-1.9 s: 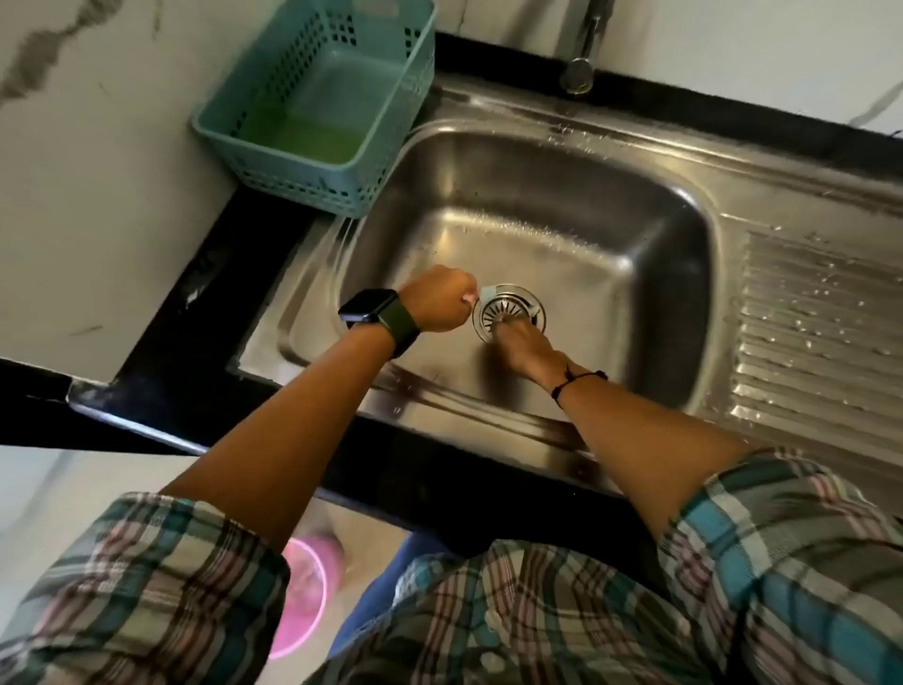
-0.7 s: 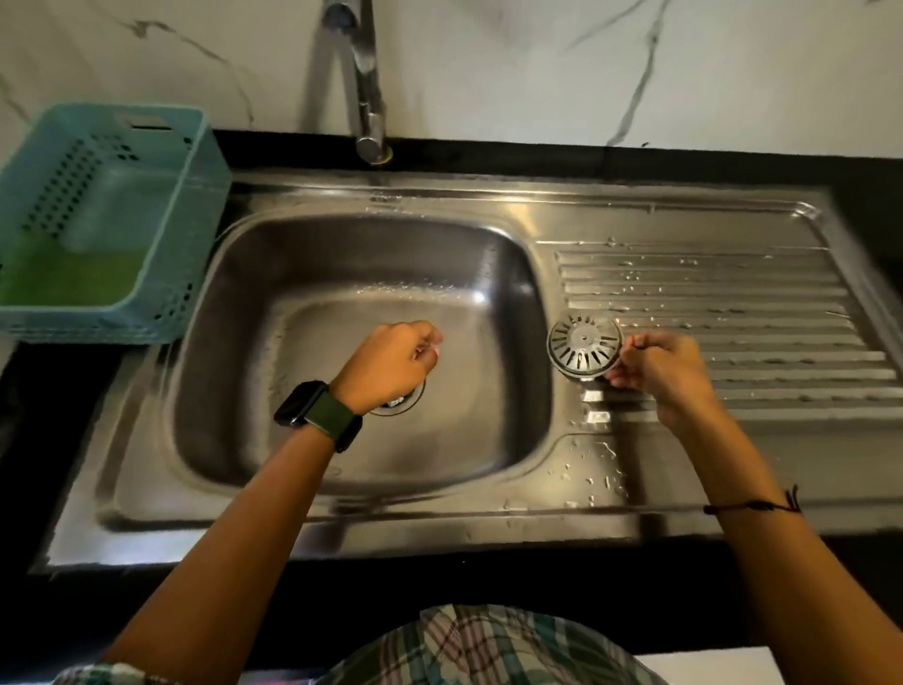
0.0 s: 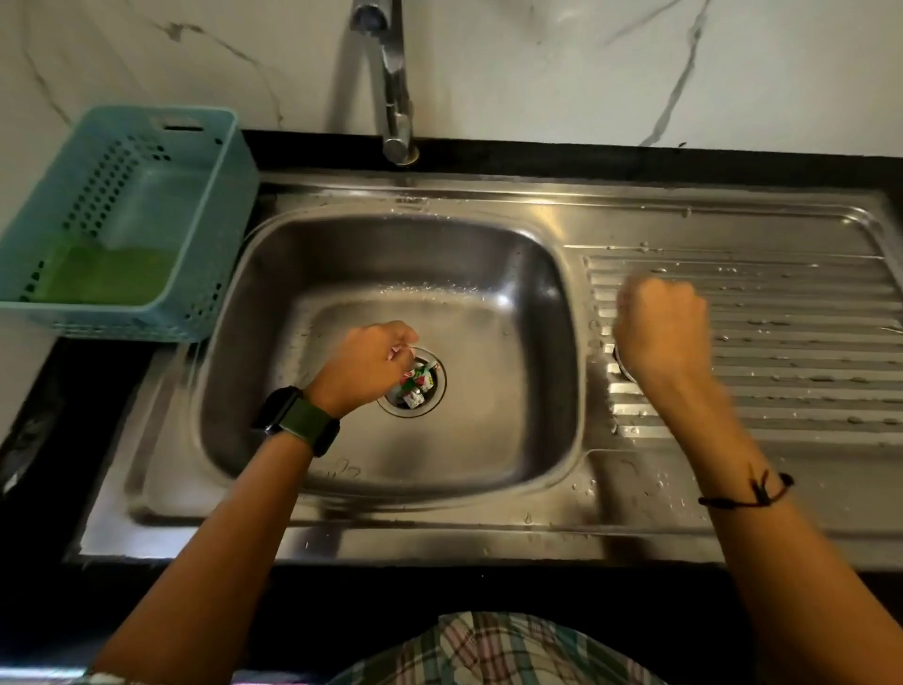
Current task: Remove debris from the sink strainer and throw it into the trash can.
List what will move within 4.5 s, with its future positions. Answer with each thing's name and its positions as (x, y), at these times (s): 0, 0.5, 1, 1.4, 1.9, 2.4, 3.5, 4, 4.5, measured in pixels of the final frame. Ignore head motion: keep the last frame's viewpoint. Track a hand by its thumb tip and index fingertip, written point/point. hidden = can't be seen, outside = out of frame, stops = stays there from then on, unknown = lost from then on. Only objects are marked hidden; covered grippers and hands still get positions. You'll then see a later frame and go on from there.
bunch of green and white wrapper scraps: (415, 384) (415, 384) (392, 377) (394, 383) (399, 378) (401, 381) (398, 379) (379, 366) (382, 351)
left hand: (409, 343)/(415, 333) (359, 353)/(369, 342) (356, 351)/(364, 343) (363, 355)/(370, 348) (386, 335)/(389, 336) (345, 347)/(360, 337) (354, 359)/(360, 350) (344, 366)/(359, 349) (353, 353)/(366, 343)
right hand: (641, 307)/(632, 310) (409, 378)/(408, 372) (380, 395)/(393, 388) (392, 389)/(395, 376) (381, 351)/(375, 337) (422, 386)/(412, 376) (400, 345)/(388, 352) (406, 353)/(400, 353) (408, 330)/(391, 323)

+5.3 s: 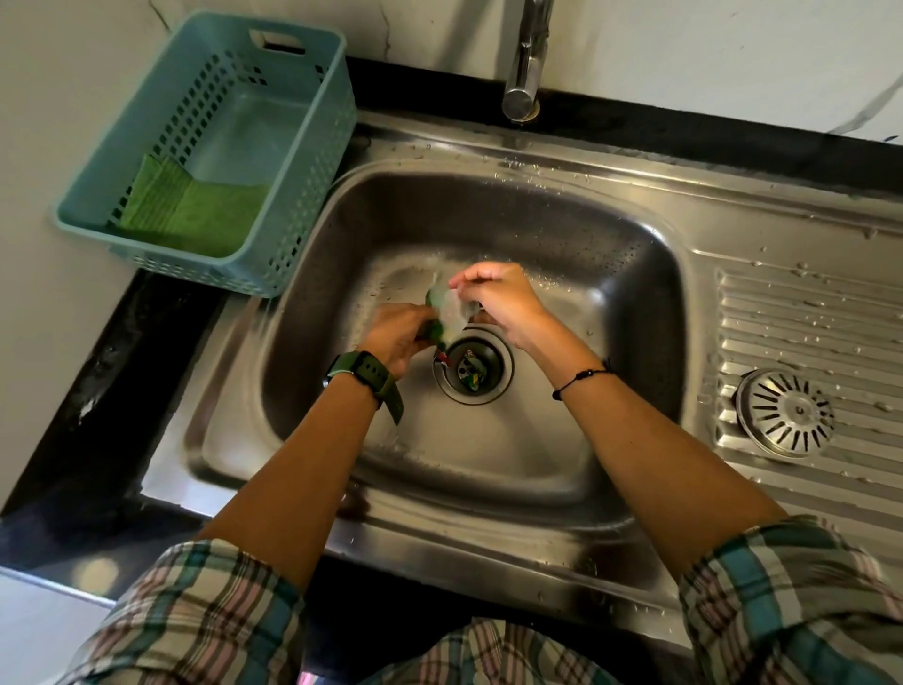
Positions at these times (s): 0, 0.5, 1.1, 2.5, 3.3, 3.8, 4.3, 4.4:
bunch of green and white wrapper scraps: (443, 314) (399, 330) (435, 317) (439, 310) (409, 328) (450, 282) outside outside
left hand: (437, 311)/(443, 311) (378, 339)/(384, 331) (429, 306)/(438, 303) (434, 305)/(446, 301) (403, 322)/(404, 314) (441, 285)/(450, 273) outside unknown
right hand: (461, 291)/(448, 284) (444, 356)/(447, 355) (436, 315)/(431, 314) (441, 308)/(440, 302) (470, 365)/(464, 353) (459, 280)/(467, 270) outside unknown

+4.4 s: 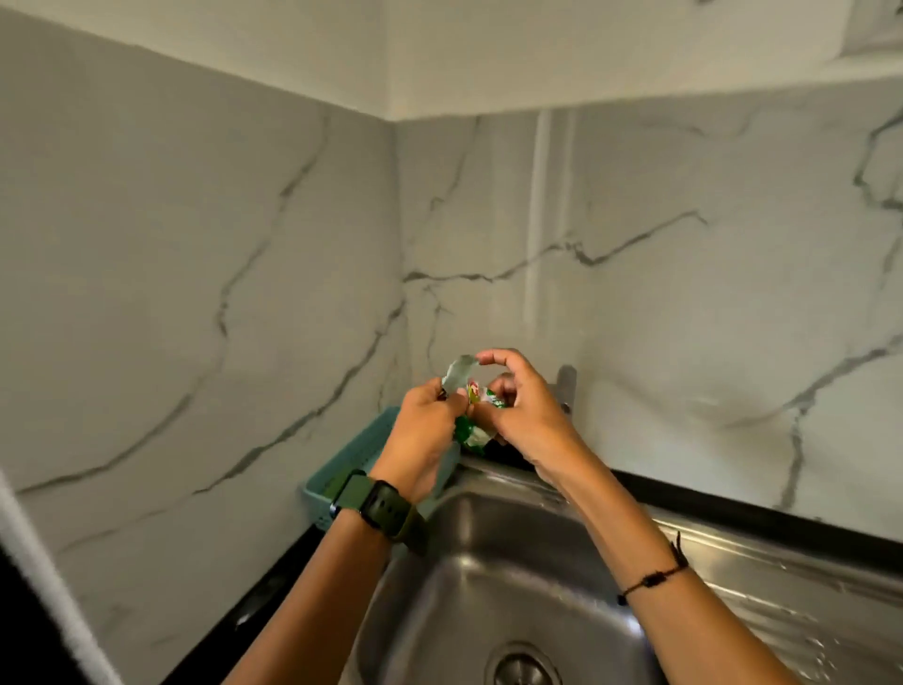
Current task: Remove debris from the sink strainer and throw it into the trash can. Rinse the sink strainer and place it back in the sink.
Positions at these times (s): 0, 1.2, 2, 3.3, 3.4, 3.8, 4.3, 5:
round metal sink strainer: outside outside outside outside outside outside outside (736, 666)
bunch of green and white wrapper scraps: (471, 403) outside outside hidden hidden hidden hidden hidden
left hand: (464, 394)/(484, 390) outside outside (459, 648)/(476, 650) (508, 637)/(524, 651) (569, 564)/(584, 556) (650, 586)/(667, 588) (702, 647)/(710, 628)
right hand: (460, 404)/(470, 361) outside outside (520, 679)/(489, 654) (570, 669)/(541, 646) (622, 608)/(603, 589) outside/(801, 659) (738, 643)/(739, 680)

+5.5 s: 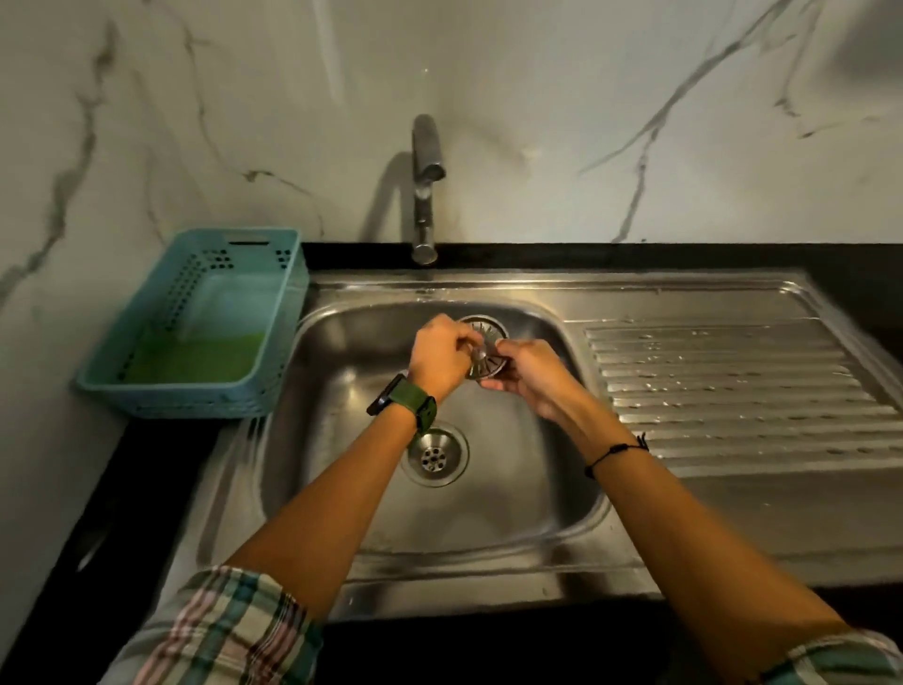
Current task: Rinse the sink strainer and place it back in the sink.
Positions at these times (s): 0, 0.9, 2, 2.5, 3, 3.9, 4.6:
round metal sink strainer: (483, 347) (427, 358) (447, 328) (413, 330) (424, 334) (428, 334) (413, 332)
left hand: (459, 349)/(477, 338) (405, 372)/(405, 361) (425, 342)/(421, 334) (404, 325)/(410, 329) (409, 335)/(415, 333) (410, 338)/(419, 330) (392, 336)/(404, 335)
right hand: (493, 343)/(479, 350) (419, 222)/(426, 227) (437, 310)/(426, 313) (425, 330)/(418, 337) (433, 305)/(421, 303) (424, 308)/(415, 308) (440, 340)/(426, 341)

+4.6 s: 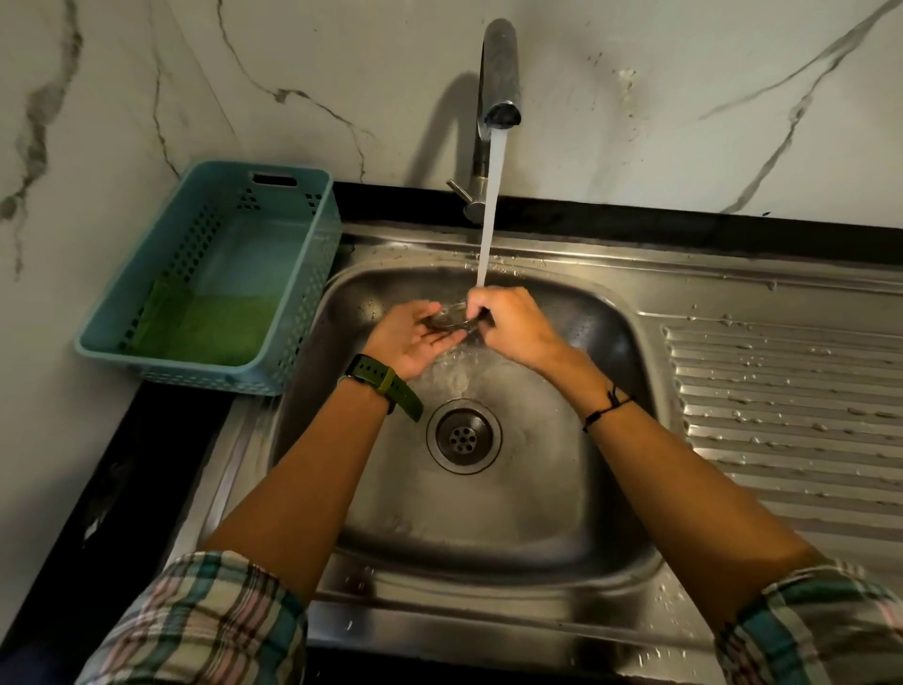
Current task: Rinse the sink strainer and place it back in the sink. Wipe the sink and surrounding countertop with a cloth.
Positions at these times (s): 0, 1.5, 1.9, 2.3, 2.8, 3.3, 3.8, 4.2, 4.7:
round metal sink strainer: (453, 319) (471, 335) (456, 404) (461, 435) stops
green cleaning cloth: (200, 323) (200, 323) (200, 323) (200, 323) (200, 323) (200, 323) (200, 323) (183, 327) (199, 210)
left hand: (429, 313)/(444, 313) (451, 345)/(466, 327) (428, 403)/(440, 388) (414, 403)/(422, 398) (414, 391)/(430, 379) (278, 281)/(288, 261) (195, 328)/(201, 314) (167, 329)/(191, 317) (162, 254)/(171, 237)
right hand: (485, 325)/(468, 323) (478, 178)/(481, 215) (478, 403)/(475, 402) (479, 421)/(485, 410) (472, 424)/(465, 415) (320, 182)/(291, 194) (195, 315)/(206, 326) (204, 314)/(215, 331) (283, 200)/(243, 199)

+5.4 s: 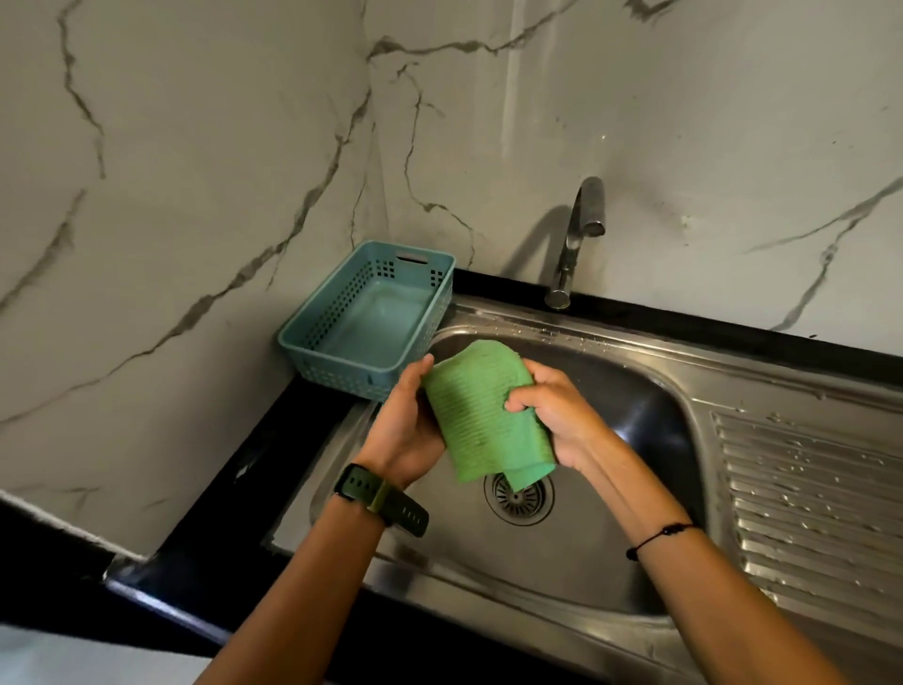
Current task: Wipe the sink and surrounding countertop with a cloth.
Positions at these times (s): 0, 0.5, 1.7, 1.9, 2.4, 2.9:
green cleaning cloth: (488, 411) (469, 407) (411, 523) (349, 543) (361, 569) (338, 485)
left hand: (436, 358)/(475, 363) (427, 363)/(457, 361) (306, 476)/(315, 460) (300, 518)/(318, 500) (273, 510)/(274, 484) (298, 508)/(291, 468)
right hand: (502, 410)/(484, 375) (486, 391)/(473, 379) (394, 507)/(395, 466) (330, 586)/(344, 542) (369, 609)/(346, 545) (317, 519)/(316, 473)

